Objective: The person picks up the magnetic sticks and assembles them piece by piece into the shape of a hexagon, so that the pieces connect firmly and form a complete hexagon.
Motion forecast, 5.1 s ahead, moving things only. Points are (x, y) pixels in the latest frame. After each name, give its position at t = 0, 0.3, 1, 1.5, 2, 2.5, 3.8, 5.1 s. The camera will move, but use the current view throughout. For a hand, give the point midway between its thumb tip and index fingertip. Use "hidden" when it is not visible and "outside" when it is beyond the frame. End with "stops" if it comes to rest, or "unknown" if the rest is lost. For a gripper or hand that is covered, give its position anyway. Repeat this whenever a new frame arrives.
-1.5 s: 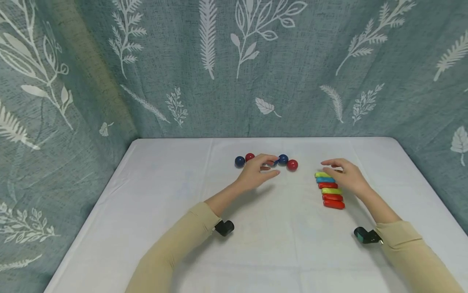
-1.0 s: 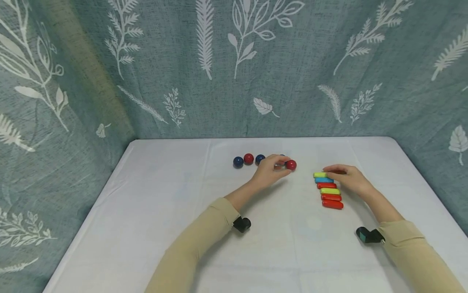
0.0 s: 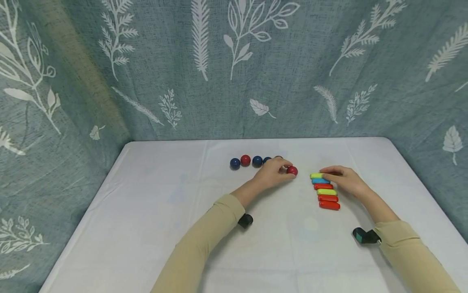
red magnetic ball: (292, 171) (294, 176) (281, 183) (267, 190) (251, 198) (238, 206) (230, 219) (230, 219)
yellow magnetic stick: (317, 176) (317, 176) (317, 176) (317, 176) (317, 176) (317, 176) (317, 175) (279, 191)
left hand: (283, 170) (284, 174) (273, 182) (260, 189) (245, 197) (234, 205) (226, 217) (225, 216)
right hand: (309, 172) (309, 172) (309, 173) (309, 173) (309, 173) (309, 173) (308, 172) (273, 189)

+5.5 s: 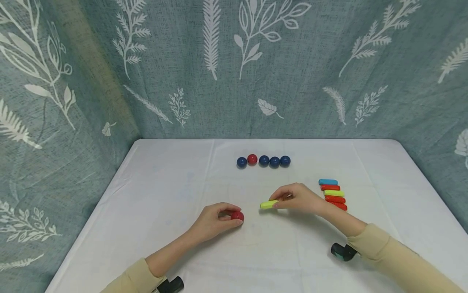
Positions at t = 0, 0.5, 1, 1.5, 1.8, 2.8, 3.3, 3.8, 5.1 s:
yellow magnetic stick: (268, 204) (256, 212) (252, 213) (253, 214) (253, 214) (253, 214) stops
dark blue magnetic ball: (285, 161) (285, 161) (285, 161) (285, 161) (285, 161) (286, 162) (284, 178) (273, 204) (267, 208)
left hand: (231, 214) (232, 214) (232, 214) (233, 214) (233, 214) (233, 215) (232, 214) (232, 214) (246, 207)
right hand: (262, 202) (249, 208) (246, 210) (262, 179) (277, 160) (274, 161) (270, 177) (262, 202) (257, 206)

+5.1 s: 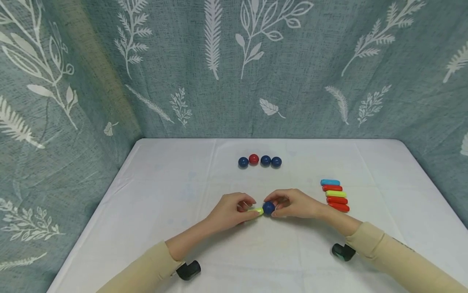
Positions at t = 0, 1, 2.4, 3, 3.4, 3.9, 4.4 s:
light blue magnetic stick: (331, 182) (328, 182) (293, 198) (284, 207) (281, 208) (277, 209) (277, 210)
right hand: (258, 206) (318, 178) (282, 196) (273, 205) (270, 206) (267, 203) (269, 161)

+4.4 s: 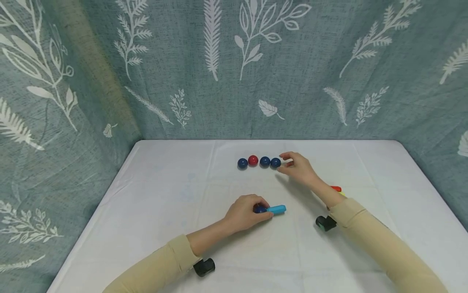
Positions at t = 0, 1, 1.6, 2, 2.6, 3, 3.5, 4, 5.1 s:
dark blue magnetic ball: (260, 209) (254, 209) (250, 209) (250, 209) (252, 207) hidden hidden hidden hidden
light blue magnetic stick: (276, 210) (271, 210) (267, 209) (267, 208) (266, 207) (269, 208) (264, 208) stops
dark blue magnetic ball: (276, 163) (277, 181) (284, 202) (282, 204) (280, 204) (280, 205) (276, 206) stops
red magnetic stick: (336, 189) (336, 189) (336, 189) (336, 189) (336, 189) (336, 189) (336, 189) (329, 185) (291, 204)
left hand: (261, 210) (256, 210) (252, 209) (252, 209) (258, 205) (268, 205) (264, 206) stops
right hand: (268, 161) (266, 179) (272, 201) (270, 204) (269, 203) (272, 204) (313, 183) (315, 184) (277, 202)

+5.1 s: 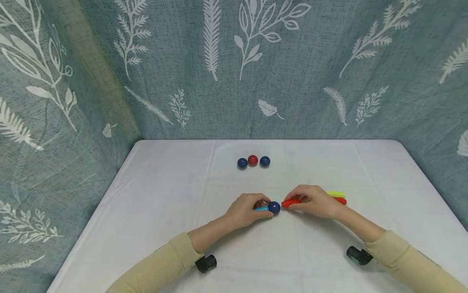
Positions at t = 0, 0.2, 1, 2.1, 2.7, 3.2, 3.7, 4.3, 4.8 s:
red magnetic ball: hidden hidden (204, 225) (201, 226) (200, 226) (198, 227) (196, 227) stops
dark blue magnetic ball: (274, 208) (273, 207) (266, 207) (263, 207) (262, 207) (260, 206) (258, 206) hidden hidden
red magnetic stick: (290, 203) (288, 203) (283, 205) (279, 206) (279, 207) (276, 206) stops
dark blue magnetic ball: (265, 161) (265, 161) (265, 161) (265, 161) (276, 177) (291, 194) (290, 203) stops
left hand: (262, 207) (261, 207) (265, 207) (261, 208) (261, 208) (259, 207) (258, 207) (271, 203) (274, 203)
right hand: (277, 202) (275, 203) (269, 205) (252, 161) (264, 177) (277, 193) (276, 200) (277, 201) (296, 192)

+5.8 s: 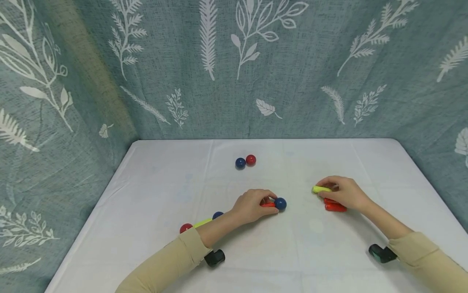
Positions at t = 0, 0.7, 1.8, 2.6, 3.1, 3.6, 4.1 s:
red magnetic ball: (186, 228) (183, 229) (172, 234) (164, 236) stops
yellow magnetic stick: (202, 222) (199, 224) (188, 227) (181, 229) stops
dark blue magnetic ball: (217, 215) (214, 215) (205, 220) (197, 222) stops
dark blue magnetic ball: (280, 203) (277, 204) (268, 201) (260, 203) (261, 204) (260, 201) (259, 199)
yellow magnetic stick: (321, 190) (293, 202) (281, 203) (274, 205) (273, 205) (273, 202) (274, 200)
red magnetic ball: (251, 160) (251, 160) (251, 160) (251, 160) (272, 174) (291, 196) (288, 197)
right hand: (306, 188) (279, 201) (272, 197) (239, 160) (261, 174) (279, 196) (271, 199)

